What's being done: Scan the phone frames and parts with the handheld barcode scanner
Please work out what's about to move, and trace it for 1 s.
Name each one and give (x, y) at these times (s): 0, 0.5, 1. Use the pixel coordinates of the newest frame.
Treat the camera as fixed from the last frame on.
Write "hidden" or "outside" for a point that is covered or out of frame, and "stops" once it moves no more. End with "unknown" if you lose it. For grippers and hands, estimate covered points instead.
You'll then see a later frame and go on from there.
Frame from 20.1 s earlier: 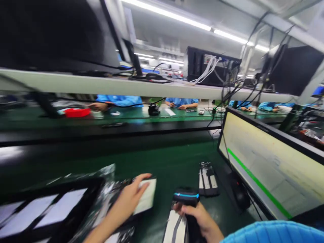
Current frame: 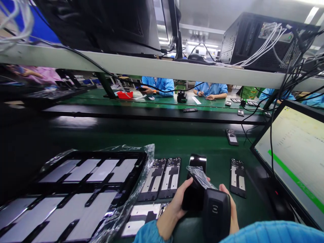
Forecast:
clear protective film: hidden (201, 191) (198, 198)

